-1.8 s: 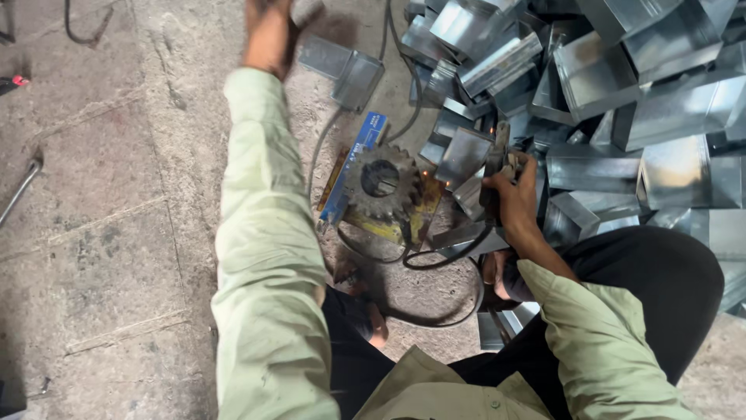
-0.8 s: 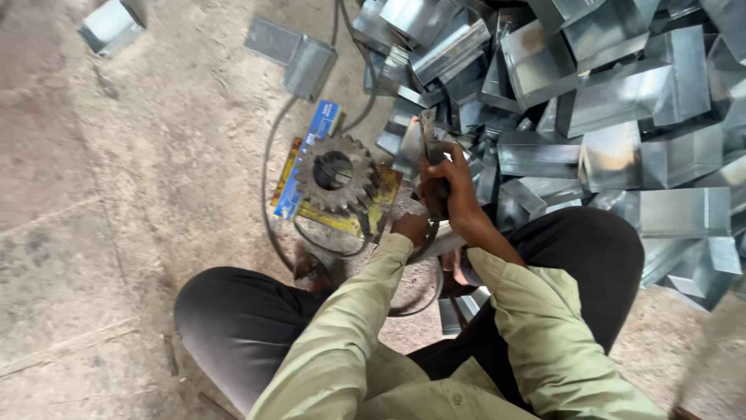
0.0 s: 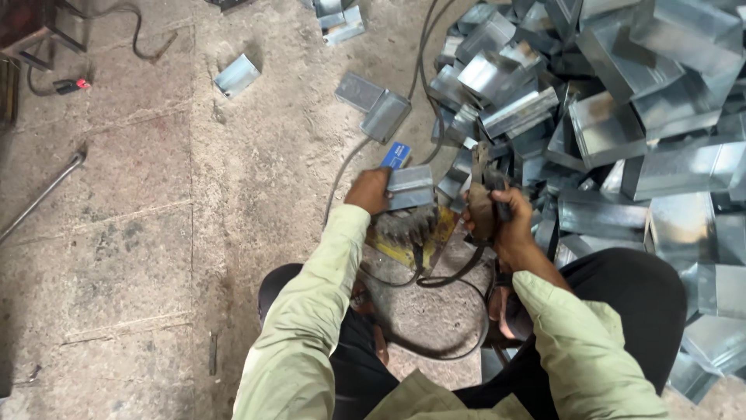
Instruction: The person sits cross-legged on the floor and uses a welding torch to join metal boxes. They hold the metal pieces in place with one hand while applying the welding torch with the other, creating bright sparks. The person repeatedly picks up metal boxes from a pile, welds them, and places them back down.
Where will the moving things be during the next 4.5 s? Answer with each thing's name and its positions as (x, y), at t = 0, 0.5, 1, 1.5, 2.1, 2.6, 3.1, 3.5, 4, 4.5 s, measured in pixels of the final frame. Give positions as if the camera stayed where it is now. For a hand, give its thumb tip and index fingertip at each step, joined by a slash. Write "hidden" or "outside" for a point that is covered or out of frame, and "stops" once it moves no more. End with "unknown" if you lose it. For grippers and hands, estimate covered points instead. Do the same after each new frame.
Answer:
welding electrode holder: (483, 196) (487, 201) (484, 199) (470, 210) (466, 239) (459, 194) (469, 193) (444, 204) (460, 198) (470, 182)
thin welding rod: hidden hidden hidden hidden hidden hidden (420, 290) (390, 248) (359, 187) (353, 172)
folded sheet metal box: (406, 188) (365, 308) stops
left hand: (389, 195)/(388, 177) (348, 202)/(339, 189) (358, 256)/(357, 254) (386, 281)/(386, 283) (418, 275)/(424, 272) (395, 258)/(402, 252) (419, 283)/(430, 290) (378, 194)/(379, 187) (373, 189)/(383, 172) (371, 186)/(378, 159)
right hand: (500, 192)/(473, 187) (496, 183)/(482, 191) (487, 187)/(476, 191) (471, 200)/(464, 211) (466, 222)/(461, 225) (464, 179)/(452, 186) (473, 194)/(462, 188) (442, 218)/(452, 179) (467, 213)/(450, 183) (467, 210)/(459, 182)

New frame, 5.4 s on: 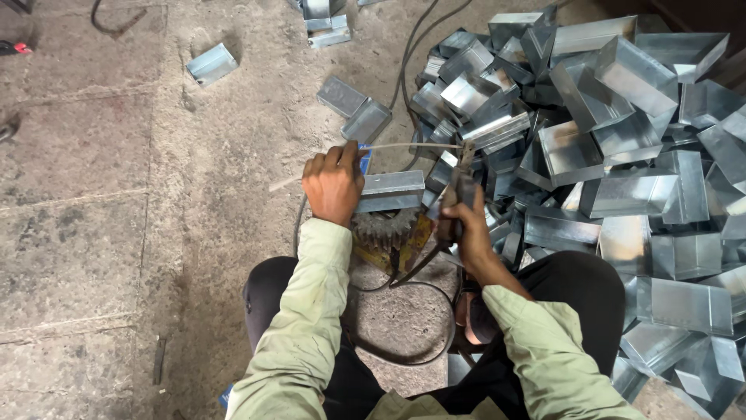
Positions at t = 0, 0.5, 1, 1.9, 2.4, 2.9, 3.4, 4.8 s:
welding electrode holder: (457, 196) (577, 213) (548, 218) (548, 223) (545, 230) (547, 223) (549, 217) (522, 187)
thin welding rod: (367, 147) (490, 159) (476, 169) (480, 175) (477, 179) (478, 178) (493, 174) (464, 153)
folded sheet metal box: (387, 191) (387, 182) (378, 175) (379, 178) (378, 182) (379, 179) (380, 178) (383, 175)
left hand: (359, 153)/(353, 136) (359, 180)/(361, 159) (385, 225)/(383, 178) (382, 220)/(382, 207) (387, 217)/(384, 213) (388, 216)/(384, 210) (386, 215)/(382, 211) (389, 209)/(385, 208)
right hand: (453, 212)/(462, 181) (541, 243)/(594, 188) (527, 247)/(568, 193) (526, 254)/(566, 200) (528, 257)/(566, 203) (527, 256)/(566, 201) (526, 251)/(567, 196) (506, 229)/(544, 168)

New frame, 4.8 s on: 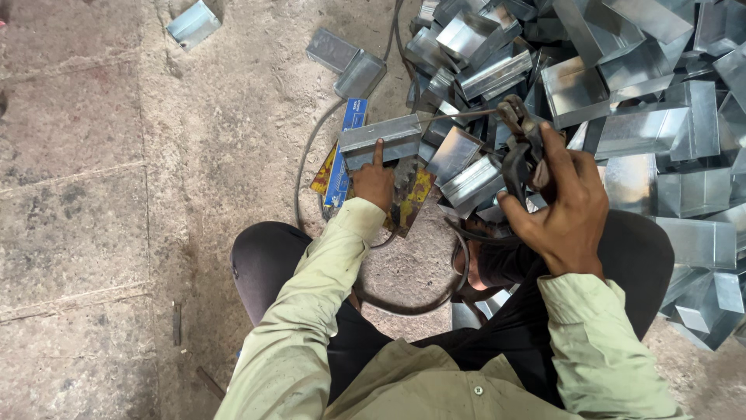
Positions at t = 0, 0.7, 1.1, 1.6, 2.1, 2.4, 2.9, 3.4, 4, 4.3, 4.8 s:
welding electrode holder: (526, 149) (451, 225) (451, 226) (451, 229) (449, 228) (448, 229) (577, 167) (567, 178) (560, 174) stops
thin welding rod: (460, 114) hidden hidden (409, 210) (444, 179) (468, 158) (512, 119) (490, 128) stops
left hand: (389, 178)/(385, 177) (362, 161)/(356, 145) (363, 161)/(358, 145) (363, 163)/(358, 146) (360, 164)/(355, 147) (359, 165)/(353, 149) (364, 173)/(368, 143) (380, 195)/(390, 170) (387, 197)/(391, 169) (386, 198)/(392, 170) (389, 196)/(397, 167)
right hand: (508, 196)/(550, 126) (460, 253)/(451, 200) (457, 253)/(450, 203) (456, 257)/(448, 205) (455, 257)/(446, 205) (455, 256)/(446, 205) (541, 198)/(588, 153) (542, 212)/(589, 159) (534, 213)/(579, 154) (534, 211)/(577, 153) (535, 207)/(582, 153)

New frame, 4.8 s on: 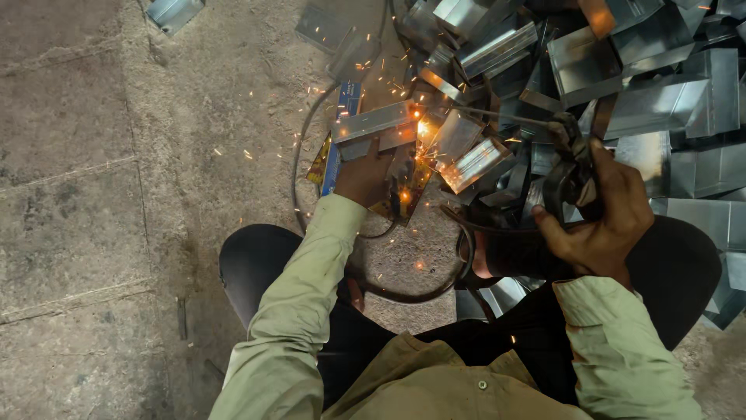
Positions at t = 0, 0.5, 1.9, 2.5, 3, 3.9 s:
welding electrode holder: (568, 167) (499, 189) (446, 186) (463, 176) (544, 158) (592, 161)
thin welding rod: (495, 114) (403, 136) (372, 147) (388, 132) (456, 82) (503, 79)
folded sheet metal box: (375, 129) (368, 129) (368, 129) (368, 129) (368, 137) (372, 148)
left hand: (385, 185)/(392, 154) (412, 214)/(412, 203) (411, 205)/(414, 200) (406, 207)/(409, 200) (387, 157)/(385, 144) (365, 155)/(372, 151)
right hand: (539, 204)/(594, 146) (479, 224)/(519, 162) (439, 220)/(457, 159) (446, 211)/(477, 151) (502, 196)/(569, 144) (542, 196)/(626, 147)

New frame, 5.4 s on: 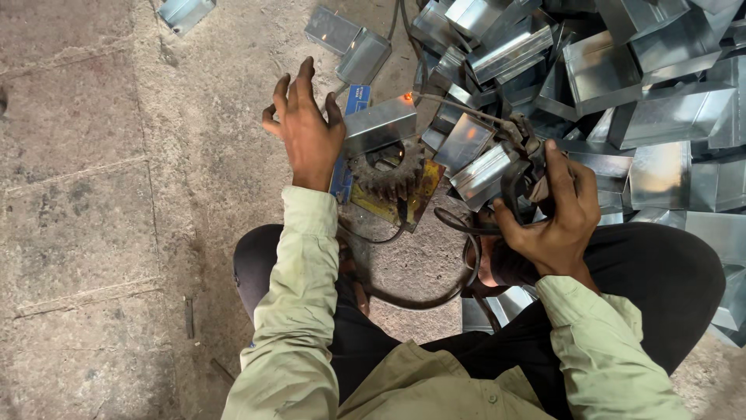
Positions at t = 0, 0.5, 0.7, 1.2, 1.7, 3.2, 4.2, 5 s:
welding electrode holder: (526, 167) (521, 166) (531, 160) (595, 151) (524, 169) (457, 193) (449, 188) (562, 127)
thin welding rod: (460, 107) (458, 108) (464, 105) (509, 81) (461, 110) (382, 140) (384, 136) hidden
left hand: (329, 99)/(306, 59) (332, 102)/(311, 61) (331, 100)/(311, 59) (333, 101)/(311, 58) (332, 101)/(310, 59) (268, 102)/(229, 68) (275, 92)/(235, 60) (354, 115)/(338, 73)
right hand: (500, 203)/(550, 142) (497, 201)/(544, 140) (506, 196)/(558, 140) (548, 181)/(619, 141) (499, 203)/(547, 153) (440, 226)/(468, 173) (433, 215)/(460, 166) (500, 172)/(585, 134)

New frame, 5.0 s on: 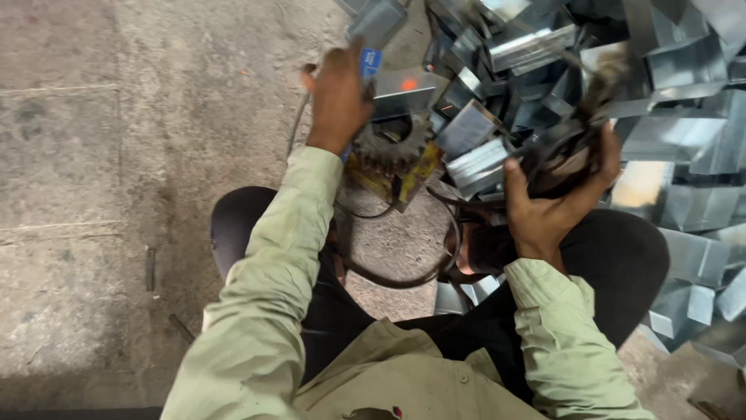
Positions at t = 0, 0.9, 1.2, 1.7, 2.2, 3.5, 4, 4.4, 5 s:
welding electrode holder: (577, 128) (715, 170) (733, 169) (728, 173) (608, 167) (542, 166) stops
thin welding rod: hidden (702, 42) (737, 40) (711, 12) (556, 60) (488, 102) (487, 98) (483, 98) (491, 99)
folded sheet metal box: (480, 168) (480, 168) (480, 168) (485, 136) (399, 127) (383, 110) stops
left hand: (364, 89)/(355, 42) outside (477, 150)/(482, 134) (481, 150)/(477, 137) (384, 143)/(386, 105) (348, 104)/(349, 75) stops
right hand: (508, 166)/(599, 139) (666, 180)/(738, 177) (697, 180)/outside (693, 183)/outside (546, 190)/(637, 152) (508, 198)/(566, 153) stops

